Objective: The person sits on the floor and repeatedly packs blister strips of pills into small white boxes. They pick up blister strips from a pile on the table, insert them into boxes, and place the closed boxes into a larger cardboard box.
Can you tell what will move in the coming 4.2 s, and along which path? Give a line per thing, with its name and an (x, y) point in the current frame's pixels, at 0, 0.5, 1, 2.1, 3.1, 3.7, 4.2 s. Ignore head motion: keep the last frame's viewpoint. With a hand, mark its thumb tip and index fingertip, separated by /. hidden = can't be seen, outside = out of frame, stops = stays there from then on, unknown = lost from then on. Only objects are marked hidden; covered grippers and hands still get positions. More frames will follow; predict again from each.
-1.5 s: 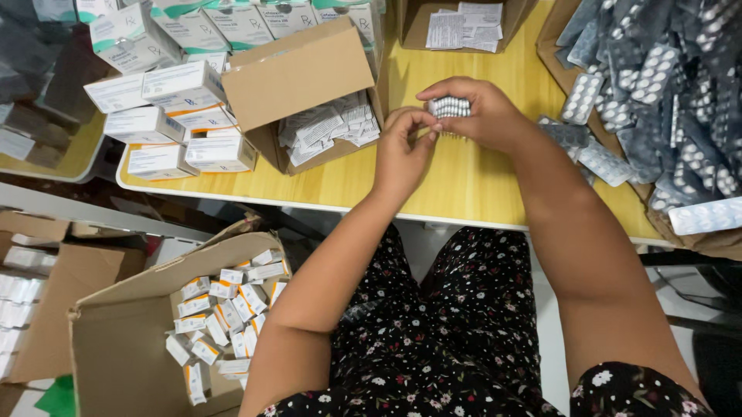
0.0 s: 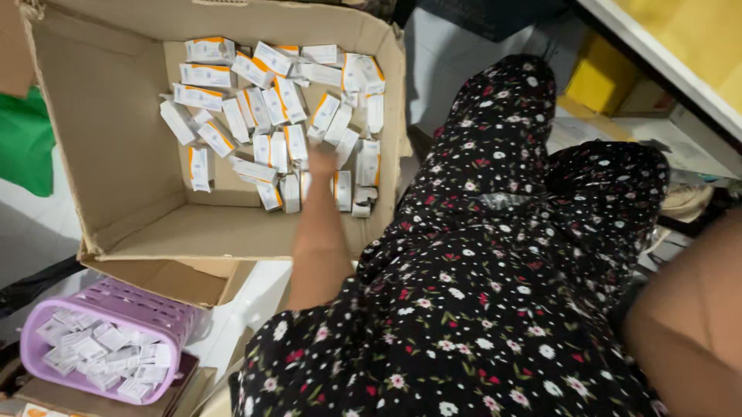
small white box with orange stripe: (345, 145) (362, 133) (462, 108) outside outside outside outside
left hand: (339, 140)/(320, 131) (372, 141)/(352, 136) (465, 151)/(388, 77) outside outside outside outside

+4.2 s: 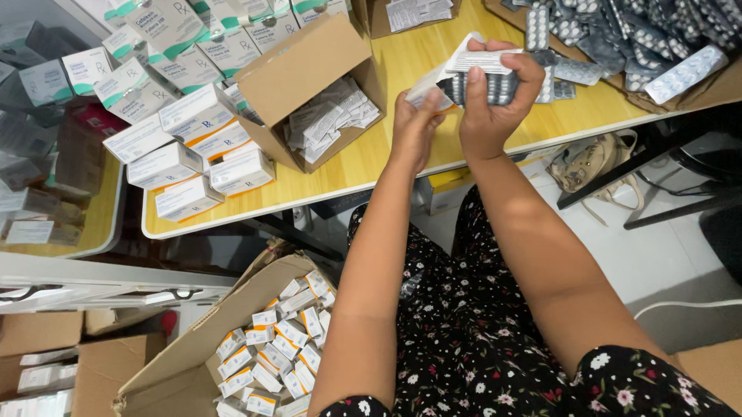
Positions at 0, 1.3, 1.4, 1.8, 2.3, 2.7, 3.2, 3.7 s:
stack of blister strips with leaflet: (485, 81) (462, 104) (465, 106) (471, 104) (464, 106) (462, 98) (451, 89) (436, 88)
small white box with orange stripe: (431, 90) (429, 102) (432, 105) (433, 104) (428, 105) (433, 104) (439, 104) (432, 100)
left hand: (432, 90)/(428, 83) (416, 93)/(416, 90) (415, 93)/(415, 89) (435, 98)/(431, 78) (430, 101)/(426, 89) (427, 97)/(430, 85) (461, 121)/(432, 83) (453, 116)/(427, 81)
right hand: (475, 72)/(505, 60) (449, 98)/(466, 77) (452, 99)/(470, 77) (450, 98)/(473, 81) (444, 102)/(465, 84) (436, 99)/(454, 79) (442, 94)/(444, 72) (455, 99)/(466, 75)

